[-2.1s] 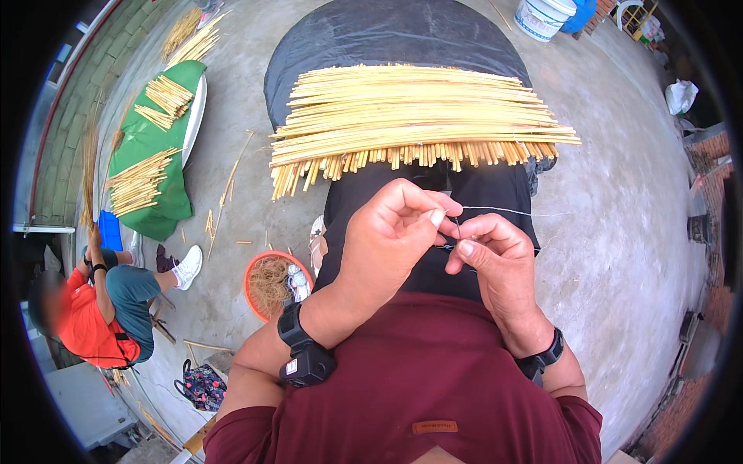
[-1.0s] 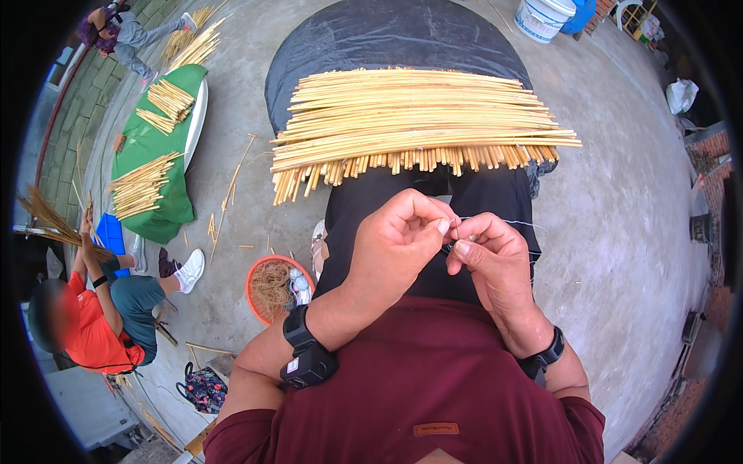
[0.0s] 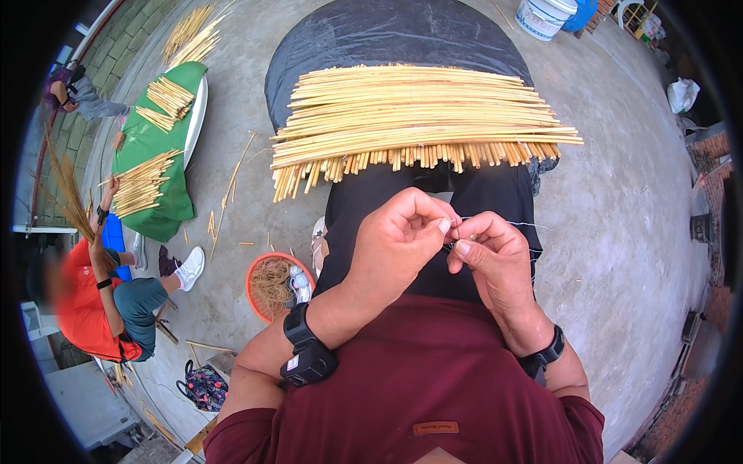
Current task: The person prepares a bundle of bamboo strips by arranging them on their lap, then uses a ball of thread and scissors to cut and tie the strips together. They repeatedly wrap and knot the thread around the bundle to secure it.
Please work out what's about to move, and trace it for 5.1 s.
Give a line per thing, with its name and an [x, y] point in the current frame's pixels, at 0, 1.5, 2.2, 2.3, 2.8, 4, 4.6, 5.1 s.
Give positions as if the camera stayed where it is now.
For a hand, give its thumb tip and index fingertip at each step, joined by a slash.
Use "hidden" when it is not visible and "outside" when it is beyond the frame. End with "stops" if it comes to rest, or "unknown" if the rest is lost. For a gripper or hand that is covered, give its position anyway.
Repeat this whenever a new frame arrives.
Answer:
white thread: [478, 217] [470, 215] [487, 219] [487, 220] [489, 214] [491, 217] [489, 240] [501, 216]
sewing needle: [457, 229] [479, 212] [508, 205] [503, 210] [467, 228] [468, 235] [471, 252] [473, 267]
left hand: [447, 222]/[446, 224] [452, 221]/[454, 221] [461, 237]/[462, 240] [460, 235]/[461, 237] [463, 227]/[458, 227] [461, 229]/[464, 229] [468, 235]/[468, 243] [474, 247]/[473, 252]
right hand: [458, 243]/[459, 234] [474, 228]/[475, 219] [499, 213]/[501, 223] [495, 222]/[495, 225] [469, 241]/[467, 233] [470, 246]/[467, 241] [495, 233]/[494, 217] [483, 239]/[488, 235]

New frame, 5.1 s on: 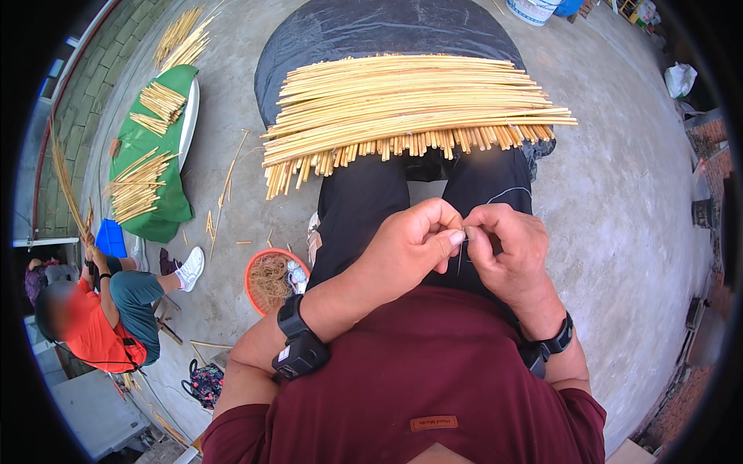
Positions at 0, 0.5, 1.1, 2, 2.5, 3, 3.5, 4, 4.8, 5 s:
white thread: [488, 202] [473, 209] [470, 221] [377, 213] [436, 214] [412, 219] [397, 230] [305, 223] [369, 231] [365, 231]
sewing needle: [460, 255] [464, 244] [411, 246] hidden hidden hidden hidden hidden hidden hidden
tangled white thread length: hidden hidden [496, 266] [386, 256] [419, 233] [440, 239] [438, 242] [422, 248] [402, 256] [515, 267]
left hand: [461, 235]/[460, 239] [453, 217]/[453, 218] [400, 195]/[399, 199] [203, 212]/[202, 216] [297, 208]/[298, 210] [266, 209]/[266, 211] [263, 205]/[262, 206] [252, 212]/[251, 212] [201, 289]/[203, 277] [273, 217]/[277, 203]
right hand: [470, 225]/[474, 221] [461, 232]/[474, 210] [573, 245]/[571, 238] [608, 205]/[603, 206] [624, 215]/[620, 215] [615, 231]/[611, 230] [612, 207]/[620, 198] [329, 237]/[326, 222] [407, 217]/[407, 219] [404, 216]/[404, 218]

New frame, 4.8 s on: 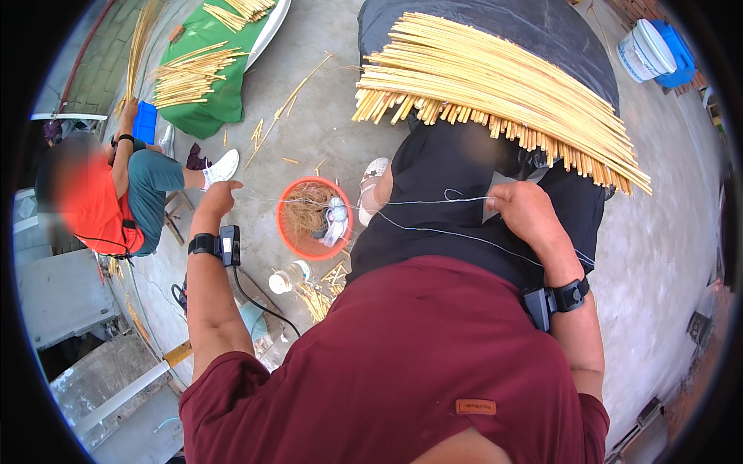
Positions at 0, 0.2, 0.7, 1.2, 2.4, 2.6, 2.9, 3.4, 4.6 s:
white thread: [447, 200] [452, 199] [479, 187] [492, 181] [483, 231] [482, 233] [486, 242] [500, 245] [512, 183]
blue-handled scissors: hidden hidden hidden hidden [491, 323] [508, 314] [509, 318] [522, 288] [515, 229]
tangled white thread length: [464, 235] [564, 290] stops
left hand: [233, 196]/[239, 183] [361, 147]/[372, 134] [432, 184]/[432, 186] [413, 185]/[420, 177] [398, 168]/[399, 167] [398, 170]/[400, 169] [405, 171]/[407, 171] [417, 170]/[419, 170] [449, 178]/[447, 178]
right hand: [496, 202]/[493, 204] [497, 201]/[494, 203] [526, 193]/[526, 195] [593, 208]/[597, 186] [477, 318]/[485, 326] [493, 307]/[508, 318] [504, 311]/[504, 326] [514, 295]/[524, 297] [516, 242]/[512, 247]

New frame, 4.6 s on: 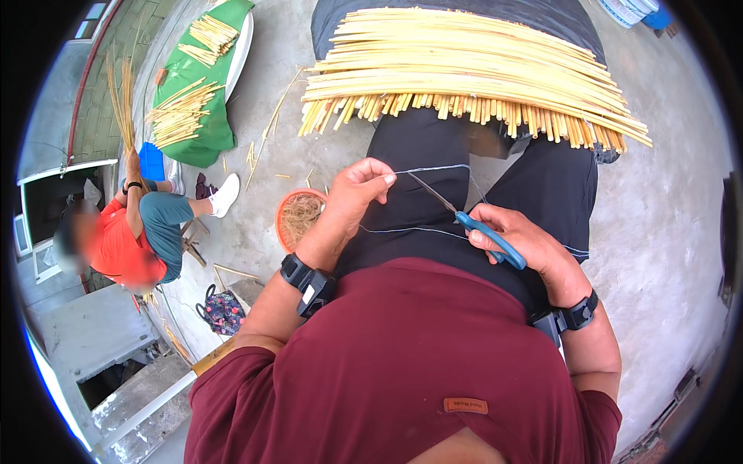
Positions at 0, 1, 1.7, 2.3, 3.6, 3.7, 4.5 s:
white thread: [467, 168] [427, 170] [417, 172] [412, 174] [441, 188] stops
blue-handled scissors: [467, 220] [425, 209] [419, 213] [419, 215] [610, 255] [633, 260] hidden
tangled white thread length: [424, 229] [424, 229] [413, 230] [410, 230] [444, 229] [446, 229] [434, 241]
left hand: [394, 177]/[392, 177] [379, 178]/[380, 177] [354, 184]/[348, 169] [345, 183]/[337, 165] [355, 240]/[355, 237] [348, 239]/[347, 239] [342, 221]/[347, 219]
right hand: [463, 236]/[472, 239] [418, 231]/[436, 218] [420, 233]/[435, 217] [421, 235]/[434, 217] [612, 300]/[588, 240] [631, 294]/[611, 246] [540, 278]/[543, 281]

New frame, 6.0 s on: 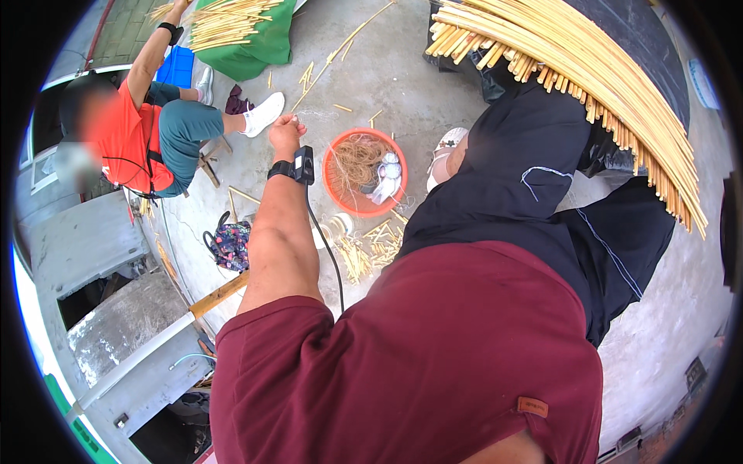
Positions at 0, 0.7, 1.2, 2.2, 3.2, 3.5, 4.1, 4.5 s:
white thread: [575, 203] [575, 203] [524, 178] [535, 163] [513, 176] [516, 175] [570, 194] [605, 233]
tangled white thread length: [323, 151] [349, 157] [373, 163] stops
left hand: [303, 124]/[303, 121] [439, 138]/[447, 130] [507, 181]/[510, 172] [499, 173]/[499, 173] [503, 175]/[503, 173] [507, 173]/[503, 171] [325, 81]/[321, 82] [492, 131]/[495, 126]
right hand: [574, 305]/[575, 305] [579, 215]/[576, 201] [536, 170]/[535, 167] [551, 158]/[551, 150] [525, 175]/[527, 173] [525, 173]/[527, 170] [643, 262]/[638, 267] [634, 319]/[649, 308]

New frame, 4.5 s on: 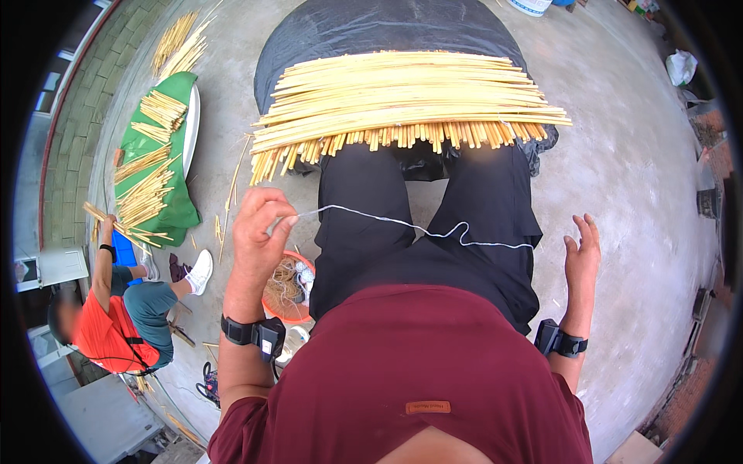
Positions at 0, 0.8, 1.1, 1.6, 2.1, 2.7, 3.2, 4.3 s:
layered bundle of bamboo strips: [403, 103] [403, 102] [402, 105] [410, 108] outside [327, 53] [405, 129] [402, 130]
white thread: [406, 224] [466, 240] [464, 224] [482, 171] [488, 223] [475, 218] [461, 219] [466, 214]
left hand: [290, 221]/[286, 219] [395, 150]/[400, 111] [392, 137]/[404, 114] [400, 134]/[412, 114] [190, 95]/[179, 80] [283, 133]/[277, 123] [413, 171]/[423, 171] [413, 198]/[416, 160]
right hand: [566, 245]/[573, 224] [479, 205]/[468, 216] [464, 201]/[456, 210] [461, 199]/[457, 204] [479, 239]/[474, 246] [476, 237]/[470, 243] [472, 217]/[464, 227] [477, 198]/[478, 205]

